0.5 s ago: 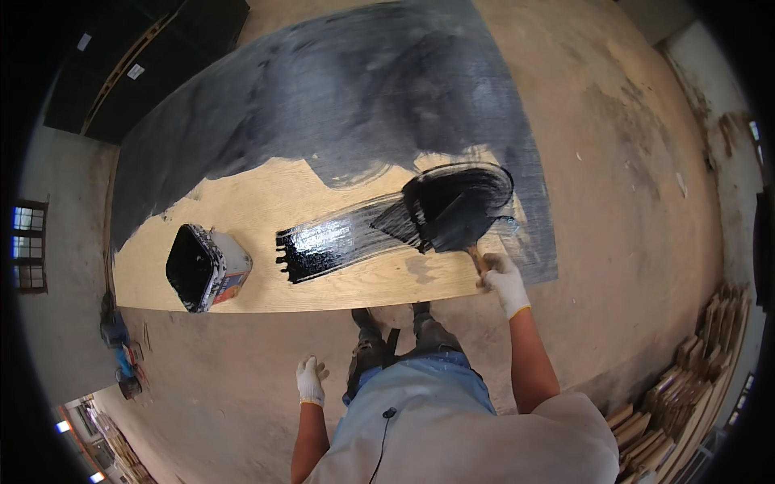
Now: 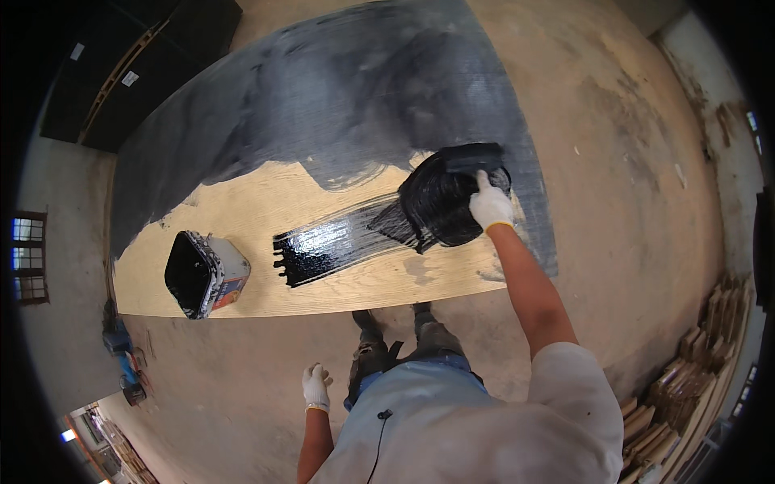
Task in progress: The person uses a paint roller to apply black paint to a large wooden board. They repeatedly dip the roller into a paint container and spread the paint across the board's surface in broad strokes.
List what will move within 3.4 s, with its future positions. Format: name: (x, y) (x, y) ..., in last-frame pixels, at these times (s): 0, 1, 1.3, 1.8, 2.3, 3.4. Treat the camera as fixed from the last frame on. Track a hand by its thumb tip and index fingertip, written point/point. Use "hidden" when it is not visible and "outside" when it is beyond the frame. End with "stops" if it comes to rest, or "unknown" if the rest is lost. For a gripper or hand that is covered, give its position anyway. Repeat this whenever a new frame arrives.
wide black paint spreader with handle: (475, 162) (489, 163) (482, 257) (479, 250) (477, 283) (410, 309)
left hand: (318, 366)/(319, 363) (318, 358)/(317, 355) (322, 364)/(322, 361) (314, 356)/(314, 352) (291, 346)/(292, 342) (296, 341)/(296, 336)
right hand: (479, 194)/(483, 173) (500, 194)/(500, 169) (492, 293)/(496, 261) (483, 291)/(490, 261) (460, 323)/(477, 297) (405, 357)/(418, 326)

